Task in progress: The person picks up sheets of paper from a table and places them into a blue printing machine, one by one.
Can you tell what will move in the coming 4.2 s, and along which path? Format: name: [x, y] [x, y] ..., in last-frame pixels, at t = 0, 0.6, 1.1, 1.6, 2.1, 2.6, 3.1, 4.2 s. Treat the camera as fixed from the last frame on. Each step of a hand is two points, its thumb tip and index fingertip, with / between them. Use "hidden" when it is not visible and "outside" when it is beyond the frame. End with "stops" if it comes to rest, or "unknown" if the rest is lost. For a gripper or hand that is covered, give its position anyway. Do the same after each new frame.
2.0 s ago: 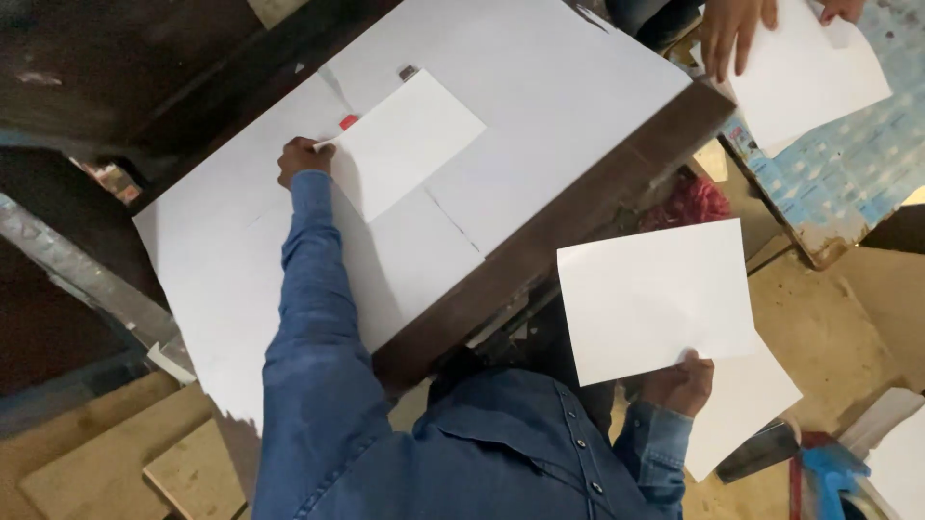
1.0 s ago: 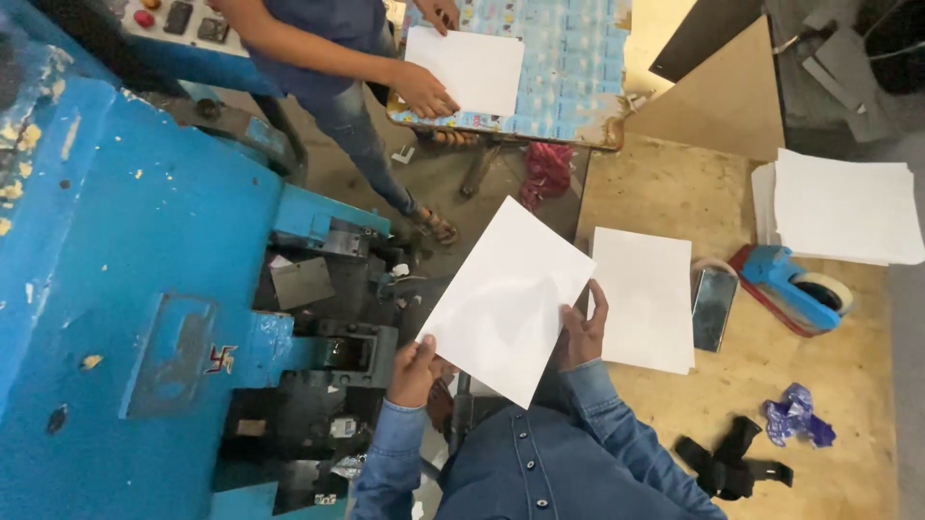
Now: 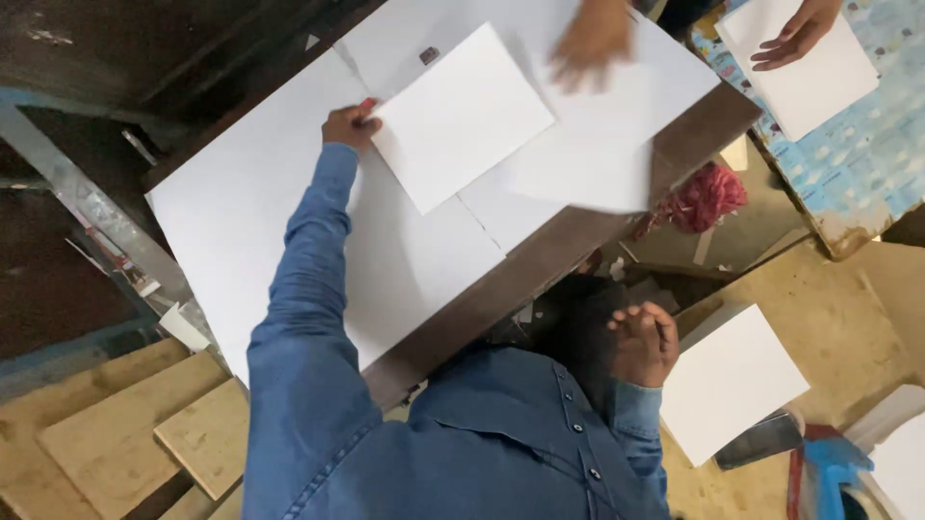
white paper sheet: [460, 117] [862, 96] stops
white paper sheet: [731, 384] [731, 384] [752, 424] [653, 303] [486, 80] [424, 115] hidden hidden
white paper sheet: hidden hidden hidden [731, 397] [731, 397] [731, 397] [717, 402] [583, 110]
left hand: [378, 117]/[373, 112] [392, 13]/outside [648, 377]/[652, 368] [585, 260]/[587, 264] [372, 43]/[372, 22] [333, 113]/[327, 103] [646, 300]/[674, 267] [446, 59]/[453, 37]
right hand: [651, 320]/[651, 307] [639, 373]/[667, 381] [675, 407]/[678, 412] [662, 381]/[659, 374] [610, 337]/[617, 320] [650, 373]/[661, 367] [656, 401]/[666, 407] [612, 356]/[619, 336]

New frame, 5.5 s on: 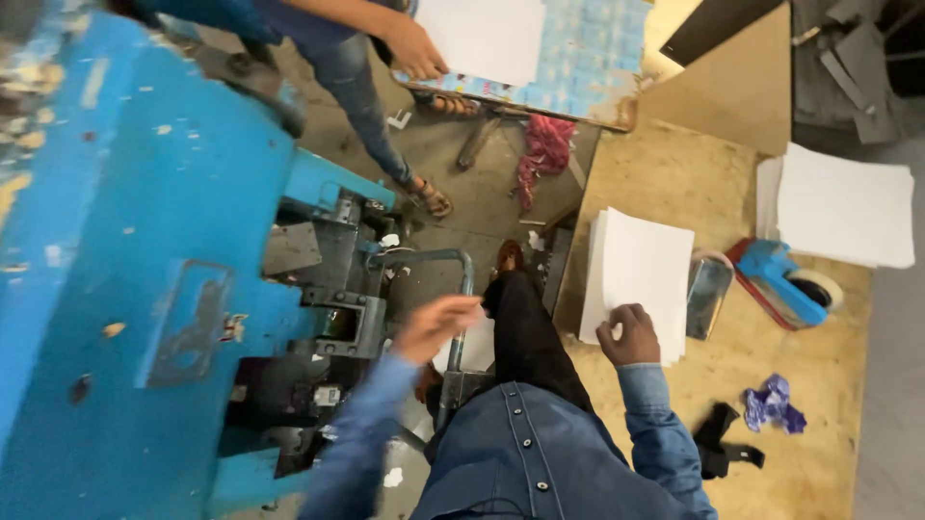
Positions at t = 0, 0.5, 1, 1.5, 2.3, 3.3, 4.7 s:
white paper sheet: [645, 283] [545, 276] [173, 196] [231, 287] hidden hidden [486, 34]
white paper sheet: hidden [632, 271] [632, 271] [632, 271] [647, 295] [161, 206] hidden
left hand: [466, 320]/[476, 301] [485, 295]/[485, 287] [56, 258]/[41, 240] [176, 330]/[171, 332] [501, 325]/[512, 311] [74, 267]/[58, 249] [542, 314]/[553, 316]
right hand: [601, 321]/[609, 320] [551, 331]/[553, 325] [491, 319]/[488, 312] [526, 310]/[527, 302] [606, 331]/[613, 332] [508, 340]/[503, 328] [574, 328]/[579, 319]

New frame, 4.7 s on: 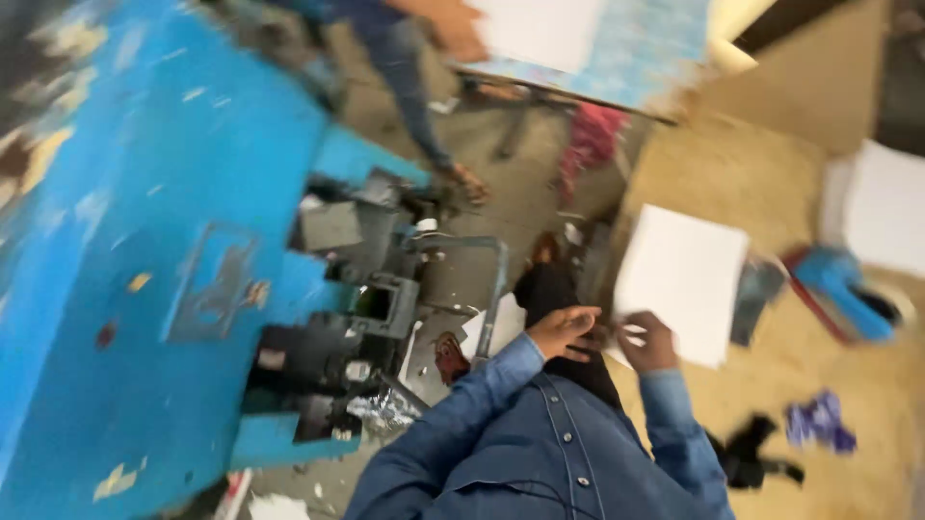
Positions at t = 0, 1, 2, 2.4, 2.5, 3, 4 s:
white paper sheet: [679, 283] [251, 210] hidden hidden hidden hidden hidden
white paper sheet: hidden [635, 293] [699, 263] [654, 280] [637, 266] [335, 185] [205, 321]
left hand: [584, 314]/[594, 316] [172, 240]/[176, 242] [432, 289]/[435, 264] [621, 319]/[627, 325] [603, 309]/[607, 307] [206, 229]/[199, 214] [156, 302]/[116, 281]
right hand: [615, 329]/[620, 320] [531, 332]/[521, 313] [660, 310]/[673, 306] [620, 329]/[622, 318] [607, 325]/[604, 314] [551, 328]/[545, 318] [609, 332]/[628, 324]

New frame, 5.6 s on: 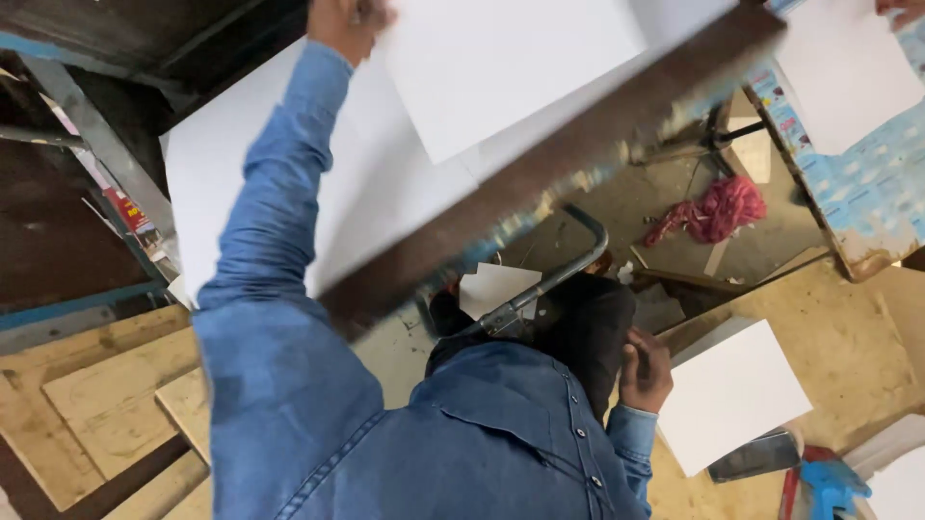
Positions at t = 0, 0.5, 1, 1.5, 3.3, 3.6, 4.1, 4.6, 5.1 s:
white paper sheet: [730, 396] [730, 396] [763, 420] [748, 417] hidden hidden hidden hidden hidden
white paper sheet: hidden hidden hidden [777, 443] [777, 443] [763, 453] [734, 344] [599, 220] [472, 104]
right hand: [628, 346]/[631, 337] [653, 390]/[670, 391] [650, 397]/[667, 410] [655, 414]/[663, 412] [636, 400]/[664, 404] [654, 414]/[660, 413] [693, 424]/[702, 422] [649, 341]/[653, 334] [673, 379]/[693, 382]

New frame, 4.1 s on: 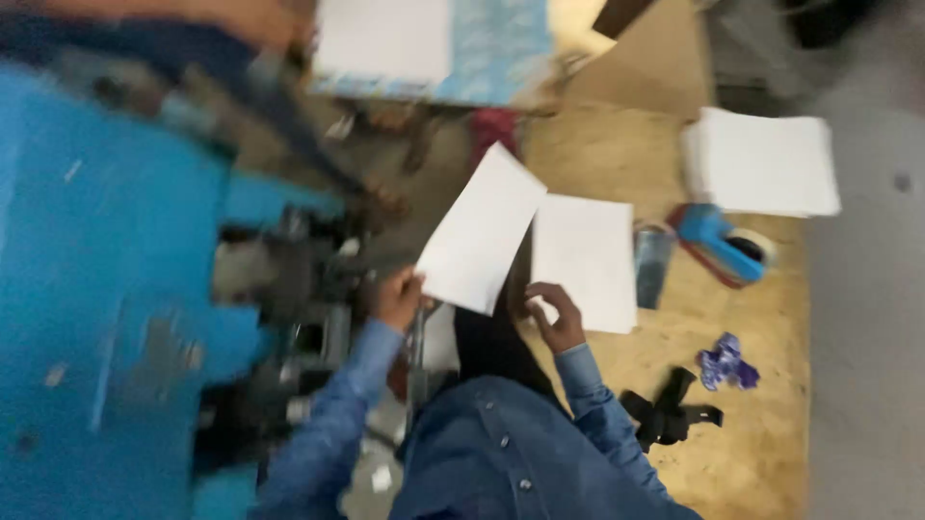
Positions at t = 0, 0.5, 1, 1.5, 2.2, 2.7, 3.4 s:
white paper sheet: [481, 231] [313, 265] [146, 299] hidden hidden hidden hidden
white paper sheet: [585, 263] [585, 263] [585, 263] [571, 231] [410, 250] [299, 283] [90, 345]
right hand: [529, 303]/[531, 295] [433, 295]/[431, 288] [505, 282]/[515, 269] [535, 277]/[544, 276] [477, 304]/[473, 298] [408, 320]/[398, 315] [504, 288]/[521, 279]

